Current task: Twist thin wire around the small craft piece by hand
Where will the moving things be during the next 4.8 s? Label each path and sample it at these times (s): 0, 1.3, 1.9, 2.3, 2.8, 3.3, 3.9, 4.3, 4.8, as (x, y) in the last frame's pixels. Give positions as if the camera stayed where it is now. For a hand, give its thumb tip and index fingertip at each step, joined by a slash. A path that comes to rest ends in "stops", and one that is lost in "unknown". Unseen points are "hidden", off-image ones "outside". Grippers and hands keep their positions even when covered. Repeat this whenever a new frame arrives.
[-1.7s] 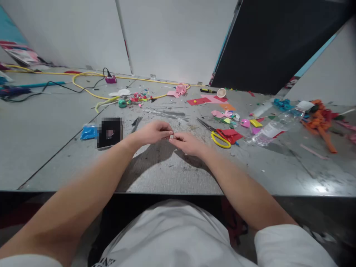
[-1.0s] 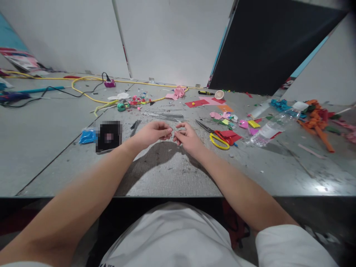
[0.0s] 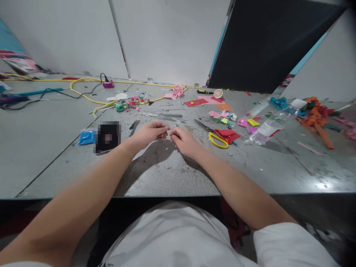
left hand: (173, 130)/(168, 133) (170, 131)/(167, 136) (174, 135)/(170, 138) (172, 139)/(169, 140) (170, 130)/(169, 127) (167, 127)/(166, 126) (167, 125)/(165, 126) (169, 125)/(165, 126) (167, 121)/(163, 124)
right hand: (172, 137)/(170, 137) (172, 140)/(167, 141) (170, 139)/(172, 139) (174, 135)/(176, 136) (180, 118)/(179, 117) (178, 122)/(179, 120) (178, 120)/(174, 119) (178, 121)/(176, 120) (179, 111)/(179, 116)

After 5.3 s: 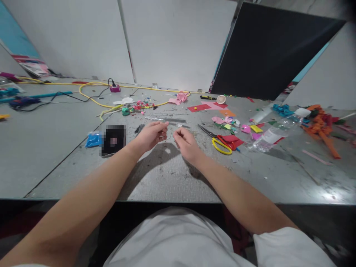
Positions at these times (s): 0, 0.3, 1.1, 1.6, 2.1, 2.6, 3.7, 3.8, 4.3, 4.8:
thin silver wire strip: (172, 125) (172, 125) (170, 127) (170, 126) (167, 120) (165, 113) (172, 134) stops
left hand: (173, 123)/(163, 130) (175, 129)/(165, 133) (174, 137)/(175, 135) (176, 134)/(173, 134) (173, 129)/(168, 130) (177, 134)/(172, 133) (177, 133)/(171, 136) (176, 130)/(170, 136) (173, 127)/(167, 132) (174, 130)/(167, 135)
right hand: (173, 132)/(176, 138) (169, 136)/(174, 142) (168, 138)/(170, 143) (171, 133)/(175, 136) (172, 132)/(173, 137) (170, 136)/(171, 140) (170, 141)/(174, 141) (170, 140)/(174, 139) stops

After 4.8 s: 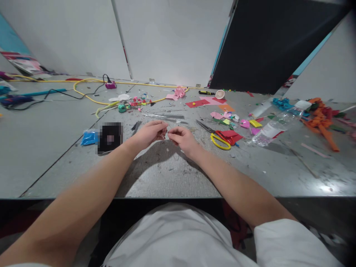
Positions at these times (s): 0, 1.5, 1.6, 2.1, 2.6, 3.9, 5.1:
left hand: (171, 126)/(165, 131) (171, 134)/(168, 137) (171, 134)/(168, 137) (172, 135)/(168, 139) (173, 136)/(170, 140) (170, 139)/(169, 142) (170, 139)/(169, 142)
right hand: (167, 134)/(170, 134) (165, 139)/(169, 140) (165, 140)/(169, 140) (166, 141)/(170, 141) (166, 142)/(168, 141) (166, 145)/(168, 144) (163, 145)/(168, 144)

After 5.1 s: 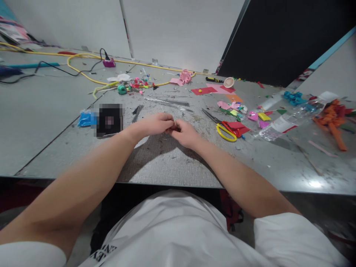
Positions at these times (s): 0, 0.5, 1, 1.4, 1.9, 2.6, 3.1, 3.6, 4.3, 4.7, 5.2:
thin silver wire strip: hidden hidden hidden hidden hidden hidden (163, 104) (170, 119) stops
left hand: (173, 126)/(172, 129) (173, 127)/(171, 130) (172, 127)/(171, 130) (170, 129)/(171, 131) (171, 129)/(170, 131) (171, 128)/(171, 131) (171, 128)/(170, 131) (172, 123)/(171, 125) (176, 118)/(173, 122) (176, 116)/(174, 120) (175, 115)/(171, 118)
right hand: (165, 132)/(170, 131) (167, 132)/(169, 131) (168, 133)/(169, 132) (168, 134)/(169, 133) (168, 134)/(169, 133) (168, 135)/(169, 134) (167, 134)/(168, 133) (167, 128)/(173, 133) (169, 122)/(176, 131) stops

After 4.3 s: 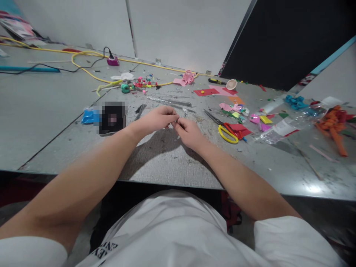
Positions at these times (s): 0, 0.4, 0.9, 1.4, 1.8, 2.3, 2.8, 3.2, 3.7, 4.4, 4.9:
thin silver wire strip: (175, 119) (175, 119) (174, 119) (174, 119) (174, 116) (170, 106) (170, 96) (173, 91) (177, 91) (175, 91) (176, 96)
left hand: (179, 118)/(176, 122) (179, 116)/(177, 120) (178, 115)/(174, 118) (178, 117)/(176, 119) (180, 118)/(177, 121) (179, 122)/(176, 126) (178, 122)/(176, 127) (177, 125)/(176, 128) stops
right hand: (171, 122)/(178, 131) (171, 123)/(178, 132) (171, 125)/(178, 131) (171, 125)/(177, 132) (171, 127)/(176, 132) (170, 129)/(172, 134) (169, 130)/(171, 136) (168, 133)/(170, 139) stops

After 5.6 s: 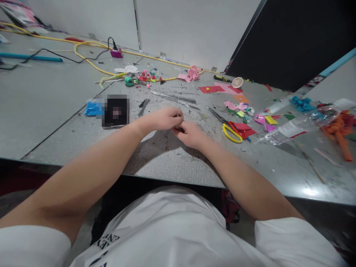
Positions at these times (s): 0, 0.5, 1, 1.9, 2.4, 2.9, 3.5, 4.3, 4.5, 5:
thin silver wire strip: (182, 90) (184, 86) (184, 87) (187, 84) (187, 84) (185, 86) (180, 92) (176, 90) (177, 88) (178, 93)

